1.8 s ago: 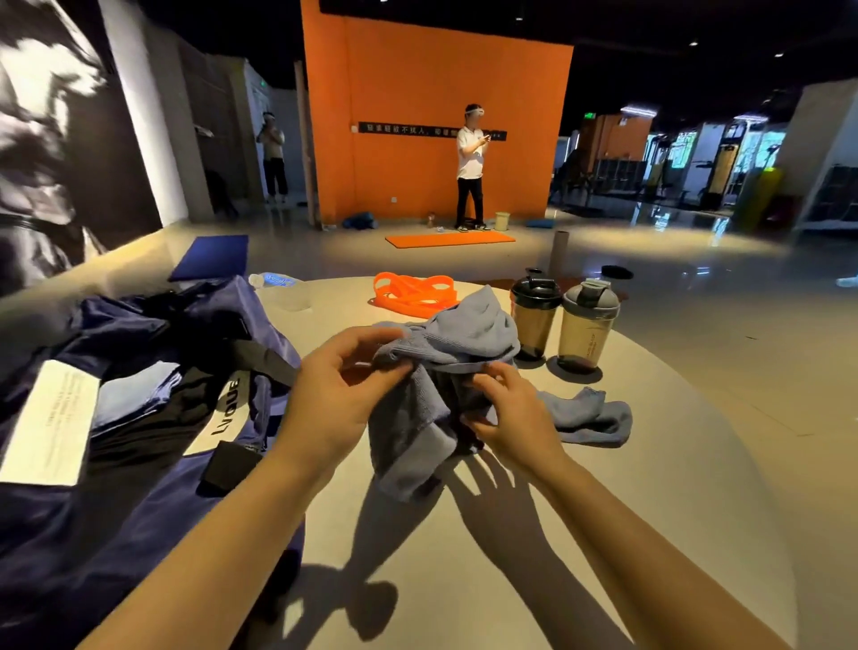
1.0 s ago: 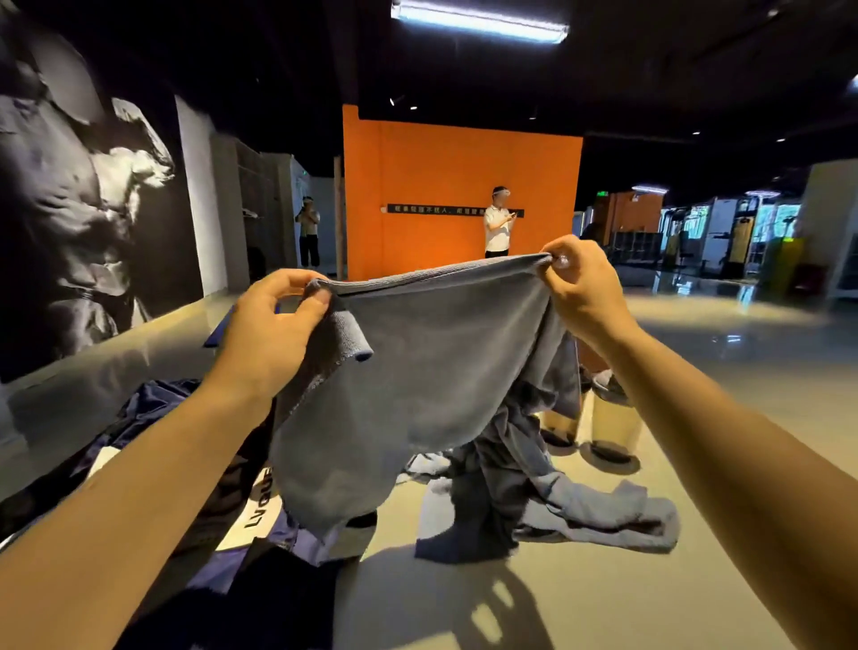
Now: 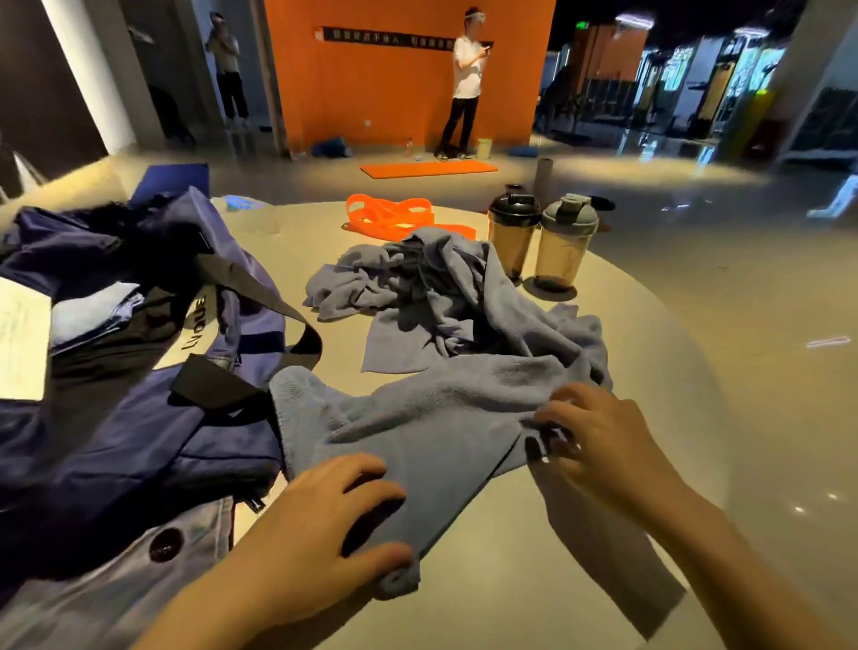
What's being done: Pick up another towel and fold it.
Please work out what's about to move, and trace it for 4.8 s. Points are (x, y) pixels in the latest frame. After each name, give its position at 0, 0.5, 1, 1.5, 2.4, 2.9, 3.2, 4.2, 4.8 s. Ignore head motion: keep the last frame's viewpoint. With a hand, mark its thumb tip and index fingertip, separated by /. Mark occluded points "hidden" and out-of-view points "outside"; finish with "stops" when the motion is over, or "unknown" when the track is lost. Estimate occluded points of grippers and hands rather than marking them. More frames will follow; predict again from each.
grey-blue Yoga Fitness towel: (456, 409) (474, 440) (487, 458) (452, 462) (422, 465) (425, 447) (431, 454) (417, 458) (472, 418)
left hand: (417, 548)/(415, 481) (450, 610)/(466, 547) (517, 642)/(495, 556) (450, 524)/(423, 524) (518, 562)/(498, 529) (436, 415)/(432, 416) (442, 442)/(439, 413) (379, 524)/(388, 471) (407, 327)/(425, 334)
right hand: (541, 447)/(529, 427) (575, 476)/(567, 468) (535, 557)/(530, 559) (549, 470)/(536, 457) (562, 442)/(559, 427) (647, 395)/(646, 398) (580, 429)/(579, 407) (533, 464)/(519, 418) (586, 384)/(562, 404)

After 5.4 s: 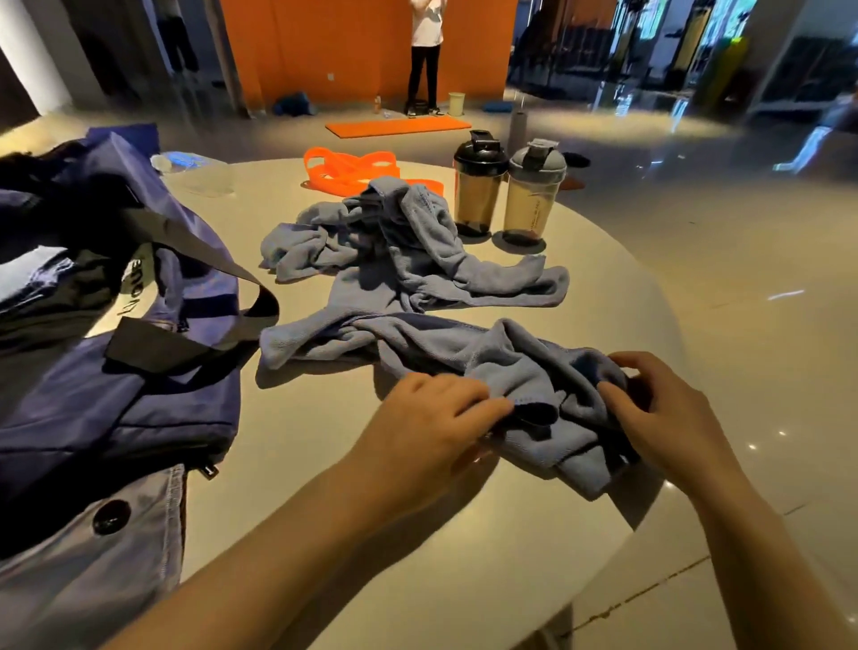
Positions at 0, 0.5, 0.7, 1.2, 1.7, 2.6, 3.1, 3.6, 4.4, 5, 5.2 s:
grey-blue Yoga Fitness towel: (483, 375) (479, 389) (462, 389) (447, 395) (435, 424) (416, 399) (408, 395) (434, 403) (459, 428) (474, 328) (401, 175)
left hand: (487, 451)/(499, 411) (314, 316)/(333, 304) (344, 358)/(352, 332) (446, 455)/(445, 441) (335, 365)/(339, 340) (398, 400)/(397, 406) (426, 436)/(419, 432) (384, 419)/(387, 397) (445, 494)/(435, 436) (289, 163)/(290, 78) outside
right hand: (594, 382)/(599, 355) (582, 319)/(589, 292) (581, 357)/(601, 326) (564, 443)/(557, 437) (543, 376)/(545, 360) (461, 469)/(471, 445) (451, 455)/(452, 443) (596, 440)/(602, 423) (691, 386)/(685, 364) (809, 94)/(759, 93) outside

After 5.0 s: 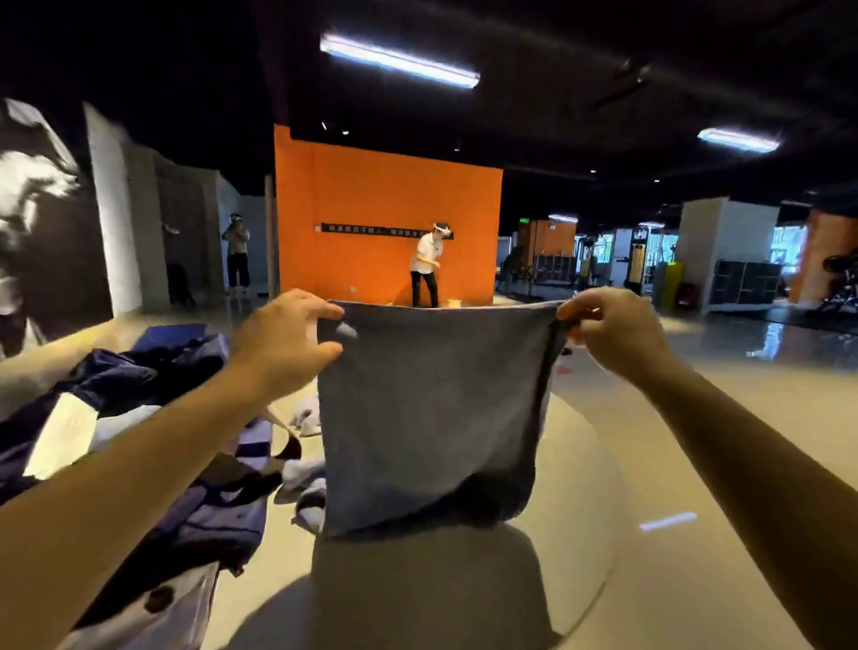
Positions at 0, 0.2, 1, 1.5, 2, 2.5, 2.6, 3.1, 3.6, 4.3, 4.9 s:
grey-blue Yoga Fitness towel: (429, 429) (390, 347) (426, 113) (417, 277) (403, 404) (394, 494) (393, 505) (388, 518) (383, 527) (382, 511) (390, 506)
left hand: (339, 343)/(345, 309) (331, 205)/(308, 150) outside (336, 210)/(324, 101) (348, 330)/(358, 277) (324, 415)/(326, 383) (314, 457)/(327, 426) (275, 549)/(275, 536) outside/(290, 601) (276, 566)/(291, 574) (269, 577)/(287, 544)
right hand: (571, 315)/(554, 314) (559, 170)/(541, 171) outside (497, 205)/(526, 81) (471, 312)/(484, 259) (503, 415)/(499, 396) (504, 458)/(495, 421) (534, 542)/(520, 533) (503, 607)/(489, 600) (511, 554)/(494, 546) (523, 540)/(517, 533)

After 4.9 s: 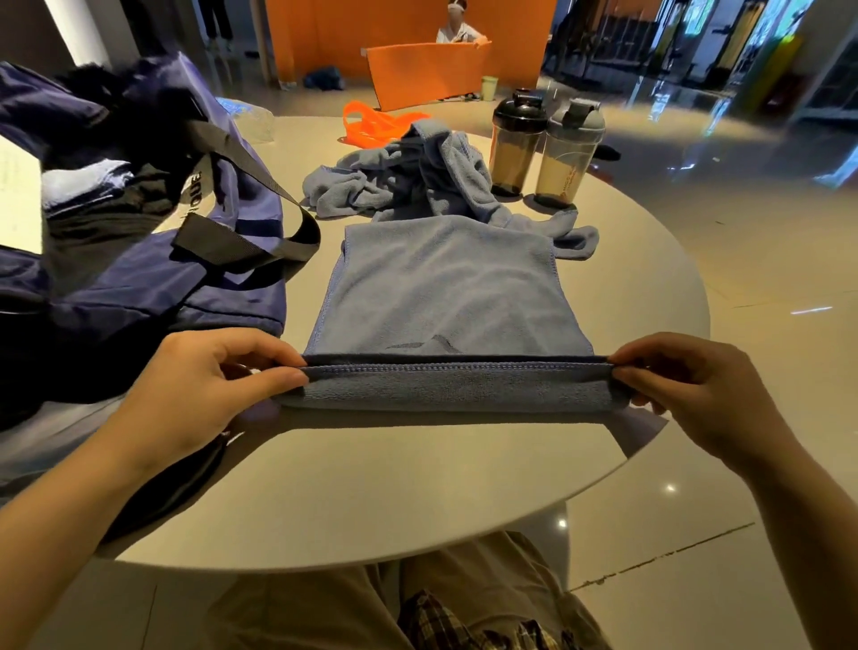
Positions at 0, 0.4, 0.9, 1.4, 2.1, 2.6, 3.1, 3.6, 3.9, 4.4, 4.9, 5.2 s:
grey-blue Yoga Fitness towel: (449, 315) (467, 247) (518, 86) (498, 54) (525, 81) (467, 301) (449, 333) (464, 330) (460, 341) (469, 346) (471, 336) (477, 326)
left hand: (301, 383)/(318, 350) (318, 184)/(315, 173) outside outside outside (388, 186)/(371, 165) (382, 269)/(367, 228) (354, 225)/(356, 207) (337, 360)/(368, 331) (354, 383)/(357, 382) (343, 359)/(350, 348) (340, 308)/(343, 301)
right hand: (615, 366)/(611, 359) (663, 212)/(644, 189) outside outside outside (591, 178)/(584, 155) (530, 276)/(554, 239) (593, 235)/(611, 204) (591, 367)/(586, 359) (608, 410)/(605, 403) (639, 369)/(634, 357) (647, 322)/(647, 303)

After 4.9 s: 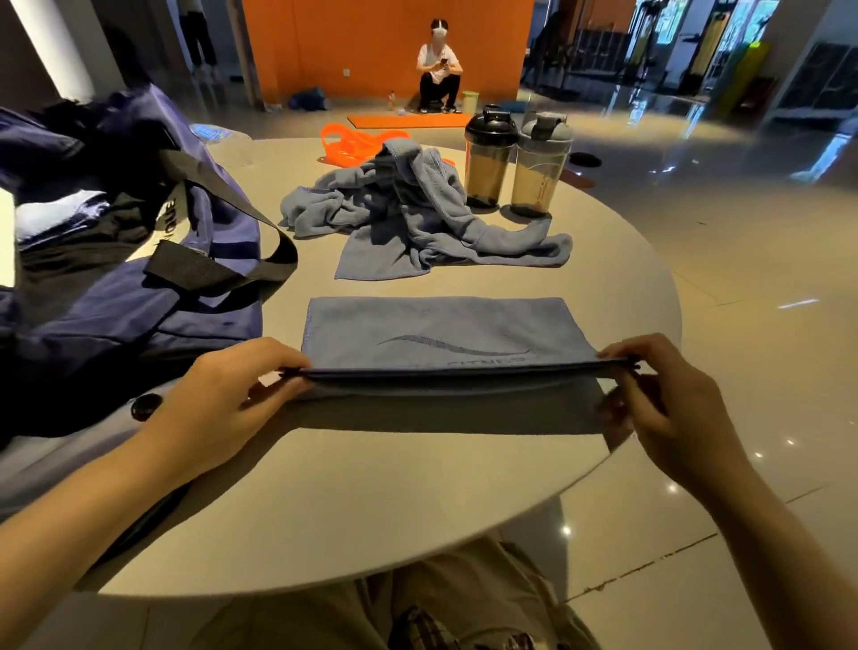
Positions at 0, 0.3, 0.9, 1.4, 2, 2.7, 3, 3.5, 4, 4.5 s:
grey-blue Yoga Fitness towel: (442, 348) (447, 339) (466, 348) (449, 391) (423, 395) (442, 390) (421, 393) (439, 404) (444, 395) (471, 421)
left hand: (316, 377)/(324, 366) (310, 328)/(313, 321) (299, 192)/(298, 212) (438, 381)/(452, 336) (366, 380)/(335, 312) (368, 376)/(348, 307) (322, 358)/(325, 298) (459, 358)/(441, 285) (438, 425)/(457, 377) (485, 424)/(498, 360)
right hand: (609, 372)/(602, 361) (613, 326)/(611, 308) (670, 186)/(675, 186) (465, 348)/(465, 314) (482, 351)/(487, 311) (442, 370)/(434, 326) (413, 383)/(408, 331) (486, 310)/(476, 314) (496, 375)/(505, 322) (532, 353)/(539, 325)

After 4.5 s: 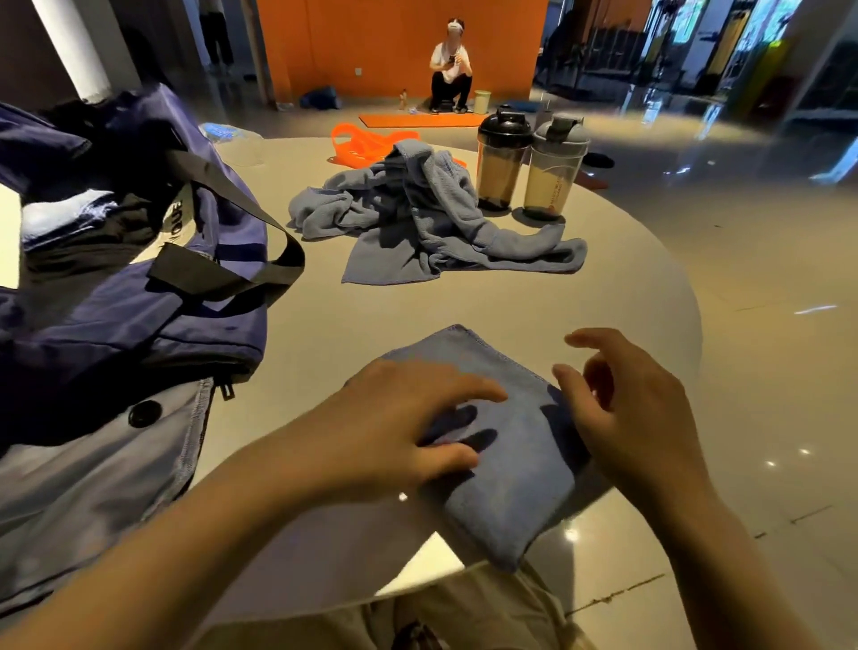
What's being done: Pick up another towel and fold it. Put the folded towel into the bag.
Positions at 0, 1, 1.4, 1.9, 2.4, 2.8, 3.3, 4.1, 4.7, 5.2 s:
grey-blue Yoga Fitness towel: (483, 440) (461, 430) (493, 422) (476, 416) (440, 404) (296, 286) outside outside outside outside
navy duffel bag: (123, 261) (123, 261) (123, 261) (123, 261) (123, 261) (123, 261) (123, 261) (123, 261) (97, 340) (81, 327)
left hand: (499, 446)/(513, 376) (488, 436)/(477, 345) (501, 454)/(483, 333) (486, 430)/(463, 306) (390, 366)/(369, 290) (319, 290)/(191, 154) outside outside outside outside
right hand: (548, 368)/(555, 338) (476, 403)/(507, 343) (504, 372)/(524, 311) (472, 358)/(470, 317) (403, 384)/(425, 278) (257, 272)/(312, 140) (85, 191)/(99, 128) (179, 304)/(154, 211) (199, 225)/(163, 167) (232, 164)/(140, 87)

